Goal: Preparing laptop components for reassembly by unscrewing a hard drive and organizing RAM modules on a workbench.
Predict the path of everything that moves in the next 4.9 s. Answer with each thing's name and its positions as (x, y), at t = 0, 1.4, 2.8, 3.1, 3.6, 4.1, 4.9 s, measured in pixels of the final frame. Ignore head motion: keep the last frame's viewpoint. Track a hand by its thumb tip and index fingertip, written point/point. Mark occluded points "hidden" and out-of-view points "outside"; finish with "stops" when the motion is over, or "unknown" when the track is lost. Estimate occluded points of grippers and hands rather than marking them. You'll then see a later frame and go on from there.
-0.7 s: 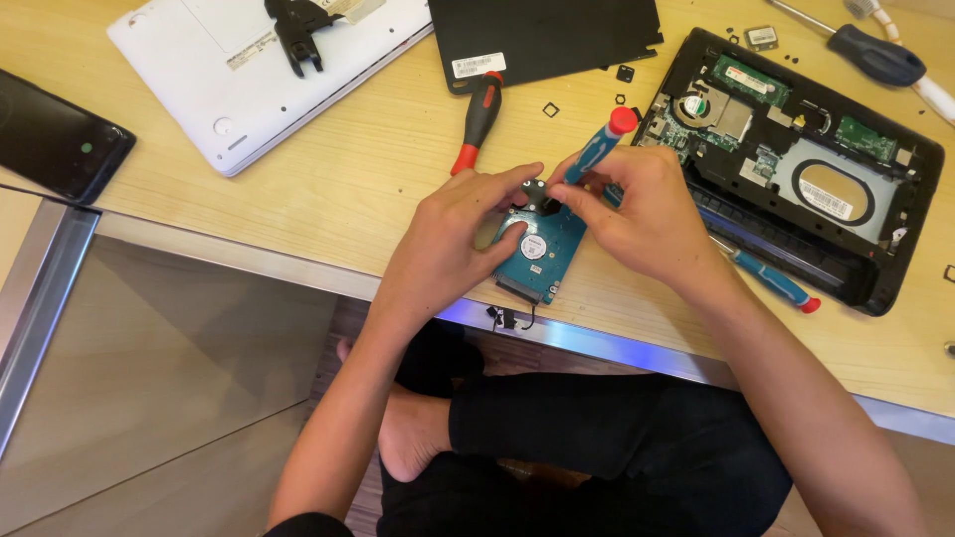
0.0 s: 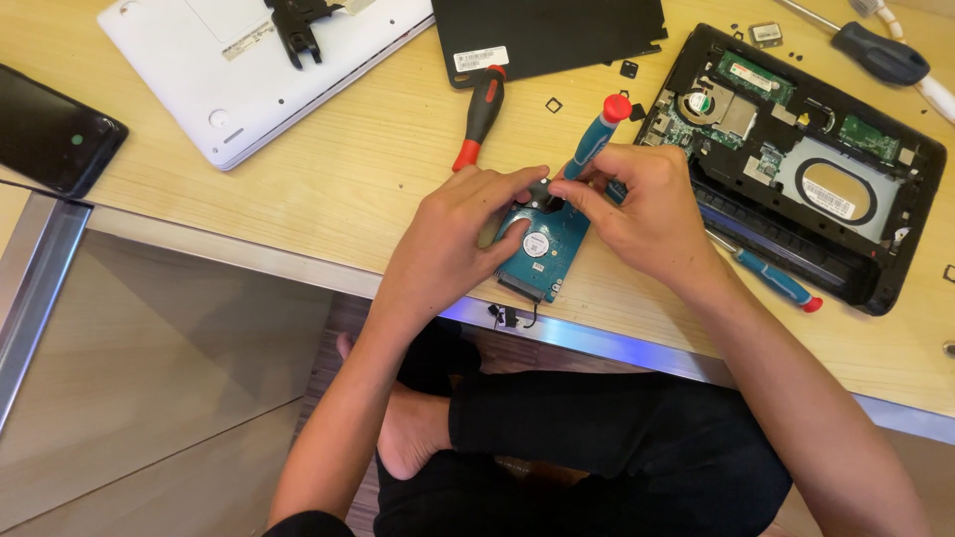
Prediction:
teal precision screwdriver with red cap: (588, 149) (565, 151) (562, 148) (575, 158) (574, 157) (579, 167) (565, 162)
left hand: (525, 224)/(546, 173) (588, 178)/(588, 130) (584, 182)/(578, 149) (557, 176)/(588, 147) (584, 180)/(592, 140) (576, 185)/(591, 161) (542, 192)/(575, 162)
right hand: (559, 186)/(567, 187) (542, 185)/(569, 196) (536, 185)/(567, 194) (547, 196)/(551, 203) (534, 197)/(533, 176) (588, 174)/(556, 171) (539, 158)/(593, 152)

